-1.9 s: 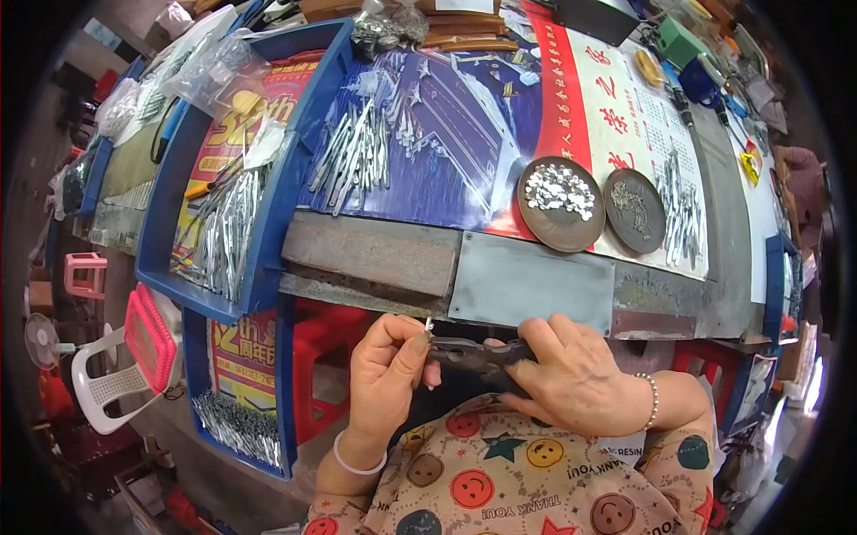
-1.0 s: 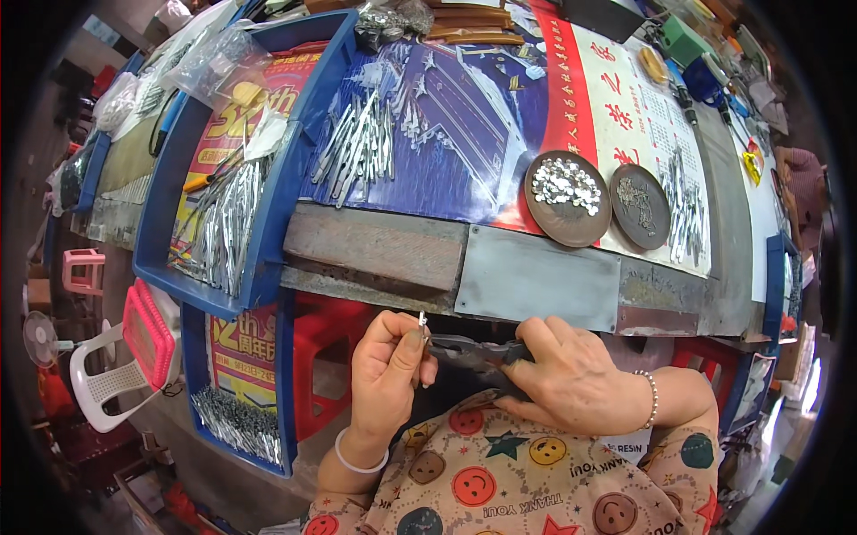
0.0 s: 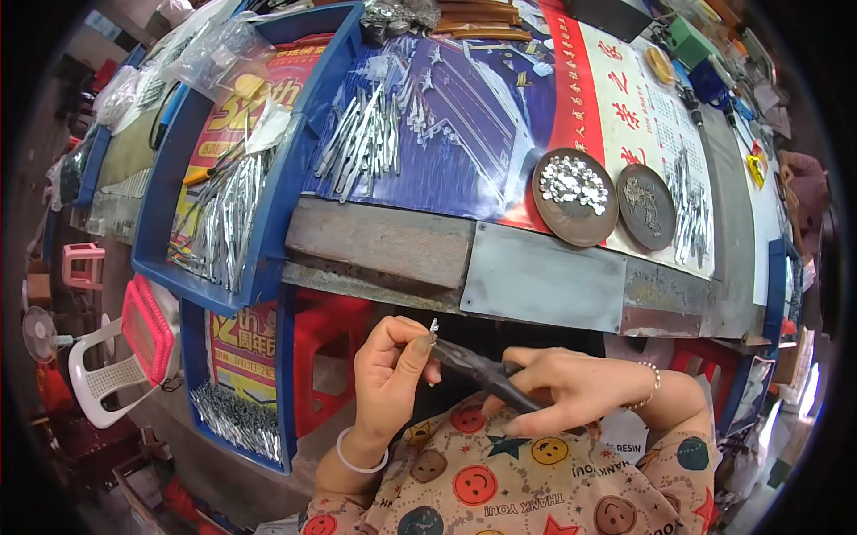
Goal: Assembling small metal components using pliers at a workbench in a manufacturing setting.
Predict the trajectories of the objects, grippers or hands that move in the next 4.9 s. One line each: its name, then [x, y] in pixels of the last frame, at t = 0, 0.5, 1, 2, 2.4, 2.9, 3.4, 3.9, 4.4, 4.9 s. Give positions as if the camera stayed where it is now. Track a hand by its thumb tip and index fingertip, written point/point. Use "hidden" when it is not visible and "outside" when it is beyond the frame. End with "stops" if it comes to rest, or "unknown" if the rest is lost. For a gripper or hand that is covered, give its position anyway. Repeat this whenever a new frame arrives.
black-handled pliers: [485, 370] [501, 367] [475, 373] [442, 394] [506, 373] [497, 373] [506, 370] [557, 298] [567, 286] [512, 338]
slim silver metal component: [431, 337] [363, 366] [300, 377] hidden hidden hidden hidden hidden hidden hidden
slim silver metal component: hidden hidden hidden hidden hidden hidden [439, 212] [478, 244] [473, 262] [431, 304]
left hand: [423, 336]/[425, 343] [353, 365]/[365, 351] [295, 389]/[294, 376] [241, 380]/[238, 369] [392, 130]/[385, 128] [404, 135]/[393, 136] [437, 228]/[435, 194] [470, 245]/[472, 237] [467, 259]/[464, 252] [418, 303]/[428, 306]
right hand: [515, 431]/[499, 408] [524, 411]/[515, 401] [491, 417]/[487, 400] [466, 430]/[475, 409] [515, 410]/[518, 396] [512, 411]/[519, 397] [512, 409]/[522, 393] [544, 355]/[561, 335] [543, 320]/[569, 305] [530, 391]/[544, 362]

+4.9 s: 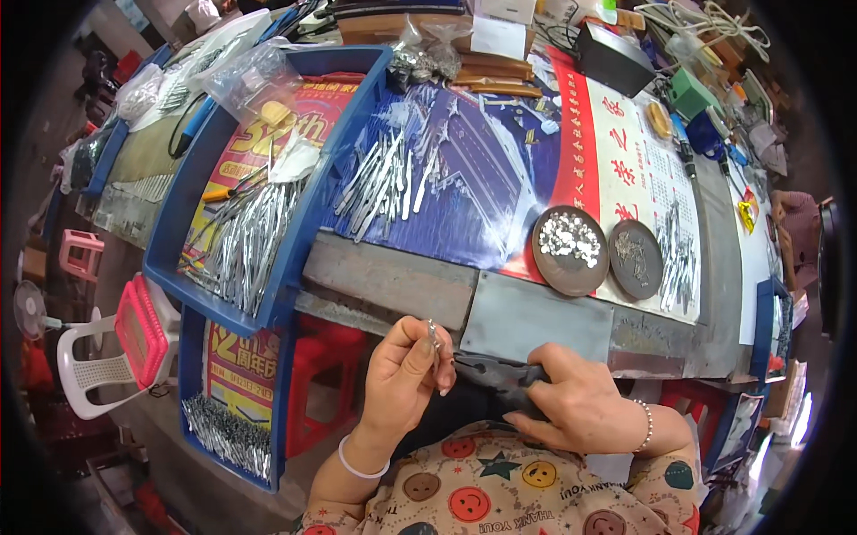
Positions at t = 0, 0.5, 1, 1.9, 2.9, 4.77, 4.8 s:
black-handled pliers: [503, 376] [493, 385] [491, 389] [481, 395] [489, 409] [502, 400] [502, 398]
slim silver metal component: [434, 342] [437, 371] [442, 359] [432, 372] [224, 418] hidden hidden
left hand: [423, 340]/[430, 344] [430, 369]/[435, 368] [434, 361]/[434, 367] [425, 376]/[424, 381] [226, 419]/[228, 418] [433, 227]/[439, 187] [430, 237]/[434, 194]
right hand: [518, 423]/[532, 398] [515, 438]/[529, 408] [519, 420]/[528, 403] [504, 438]/[515, 415] [504, 452]/[504, 437] [514, 440]/[504, 426] [514, 438]/[504, 423]

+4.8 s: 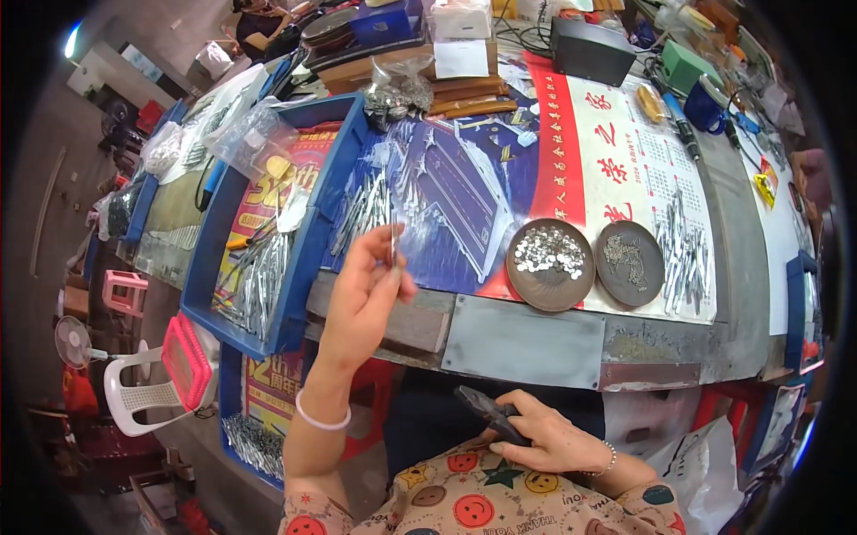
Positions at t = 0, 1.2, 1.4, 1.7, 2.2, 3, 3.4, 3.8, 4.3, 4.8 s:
black-handled pliers: [490, 413] [491, 344] [500, 354] [486, 393] [487, 398] [474, 406] [479, 394] [479, 394] [469, 412] [507, 398]
slim silver metal component: [394, 250] [433, 327] [411, 329] [414, 366] [421, 381] [420, 371] [421, 372] [422, 376] [418, 374] [417, 400]
left hand: [401, 270]/[402, 231] [425, 325]/[426, 319] [406, 332]/[412, 326] [406, 367]/[414, 366] [417, 381]/[423, 383] [413, 377]/[416, 378] [415, 378]/[419, 378] [414, 381]/[419, 383] [410, 378]/[416, 380] [411, 393]/[419, 397]
right hand: [499, 452]/[493, 438] [482, 381]/[502, 368] [493, 399]/[507, 379] [503, 437]/[515, 413] [504, 448]/[517, 419] [487, 461]/[498, 436] [496, 441]/[505, 416] [504, 433]/[514, 419] [498, 452]/[474, 459] [559, 410]/[533, 444]

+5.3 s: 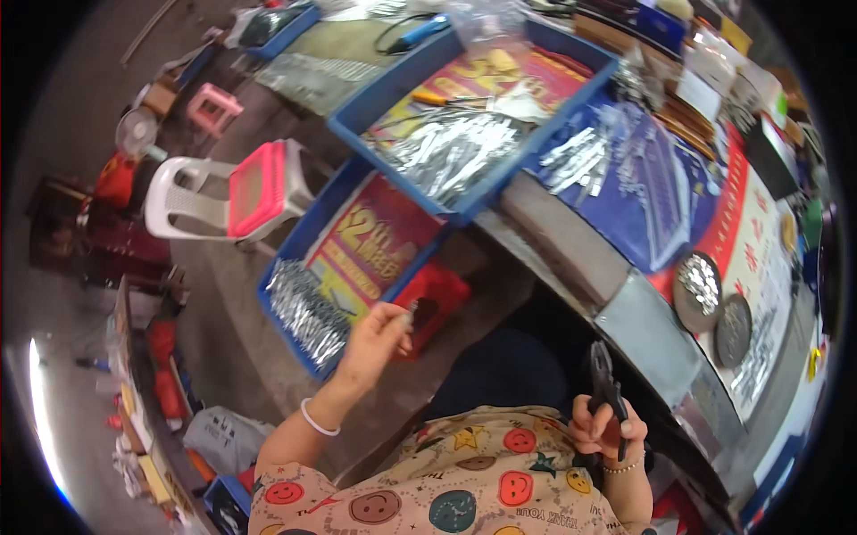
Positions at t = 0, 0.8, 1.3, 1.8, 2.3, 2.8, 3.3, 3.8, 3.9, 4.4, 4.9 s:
black-handled pliers: [605, 388] [551, 397] [538, 405] [567, 398] [561, 403] [569, 405] [647, 337] [670, 311] [666, 324] [608, 351] [596, 363]
slim silver metal component: [408, 316] [274, 299] hidden hidden hidden hidden hidden hidden hidden hidden hidden
slim silver metal component: hidden hidden hidden hidden [618, 188] [627, 212] [624, 264] [620, 277] [616, 277] [579, 290] [577, 317]
left hand: [401, 317]/[404, 318] [283, 310]/[285, 305] [565, 227]/[574, 216] [580, 172]/[575, 164] [610, 194]/[603, 183] [621, 221]/[619, 210] [617, 268]/[623, 262] [616, 277]/[621, 272] [613, 276]/[619, 271] [572, 279]/[579, 285] [570, 317]/[570, 320]
right hand: [630, 427]/[594, 435] [551, 447]/[532, 440] [546, 445]/[532, 442] [568, 435]/[557, 430] [567, 439]/[555, 433] [566, 439]/[560, 430] [621, 371]/[643, 367] [647, 351]/[671, 343] [640, 347]/[662, 342] [602, 394]/[623, 379] [595, 418]/[617, 400]

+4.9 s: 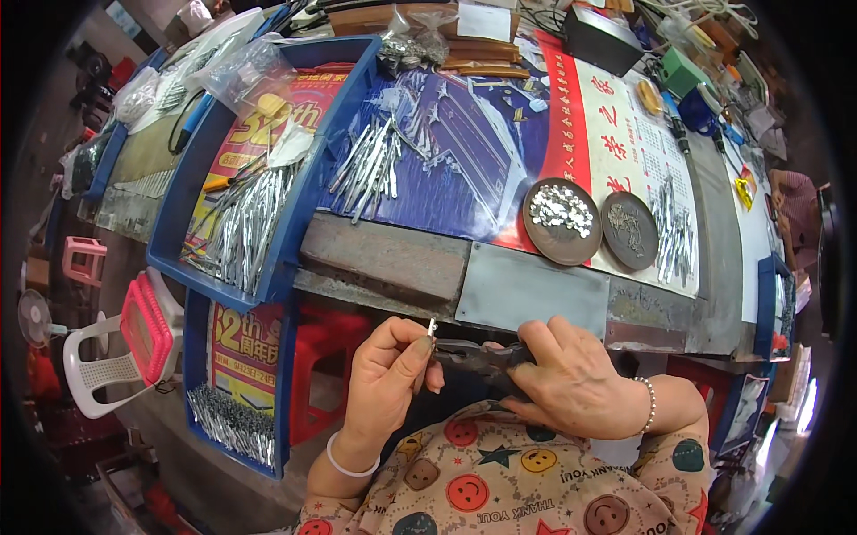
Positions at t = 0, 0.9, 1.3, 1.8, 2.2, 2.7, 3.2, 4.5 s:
black-handled pliers: [487, 357] [482, 354] [480, 353] [468, 374] [480, 379] [466, 388] [459, 391] [452, 394]
slim silver metal component: [430, 336] [426, 331] [424, 332] [424, 336] [235, 404] [192, 426] hidden hidden
yellow biscuit: [273, 106] [273, 106] [273, 106] [273, 106] [273, 106] [273, 106] [273, 106] [288, 188]
left hand: [422, 340]/[425, 342] [421, 337]/[423, 341] [417, 335]/[420, 343] [419, 343]/[422, 349] [243, 408]/[245, 407] [197, 427]/[197, 424] [235, 174]/[238, 164] [270, 178]/[277, 158]
right hand: [516, 407]/[529, 380] [504, 406]/[512, 376] [507, 400]/[513, 375] [498, 432]/[473, 414] [499, 427]/[499, 402] [489, 429]/[502, 406] [485, 427]/[490, 405] [474, 425]/[479, 405]

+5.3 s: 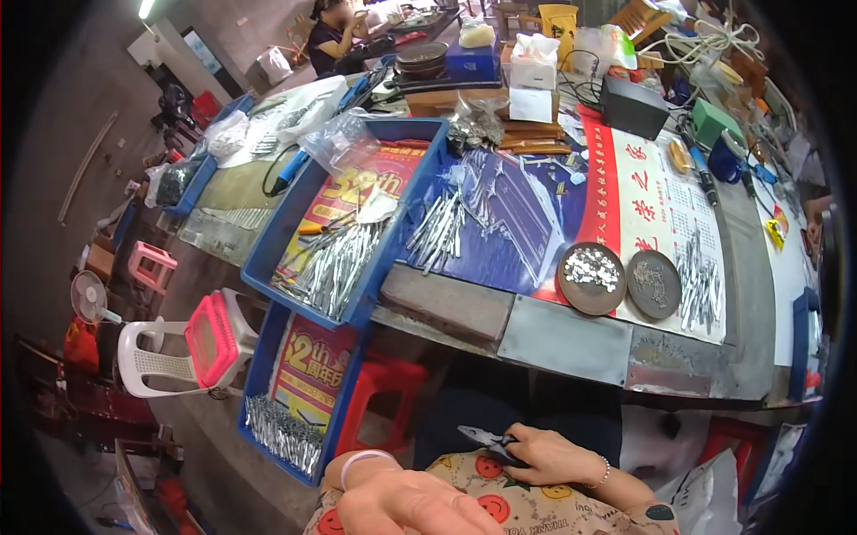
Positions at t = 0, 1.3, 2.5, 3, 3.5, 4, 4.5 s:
black-handled pliers: [494, 443] [489, 425] [663, 475] [630, 428] [604, 425] [580, 421] [631, 422]
clear plastic snack tray: [348, 152] [348, 152] [630, 438] [621, 418] hidden hidden hidden
left hand: outside [358, 190]/[355, 172] [651, 477]/[661, 473] [661, 398]/[681, 381] [659, 399]/[676, 356] [664, 392]/[684, 357] [575, 433]/[588, 407]
right hand: [508, 474]/[515, 458] [501, 456]/[508, 442] [647, 488]/[661, 487] [621, 433]/[624, 436] [637, 366]/[639, 368] [574, 420]/[575, 425] [619, 437]/[630, 422]

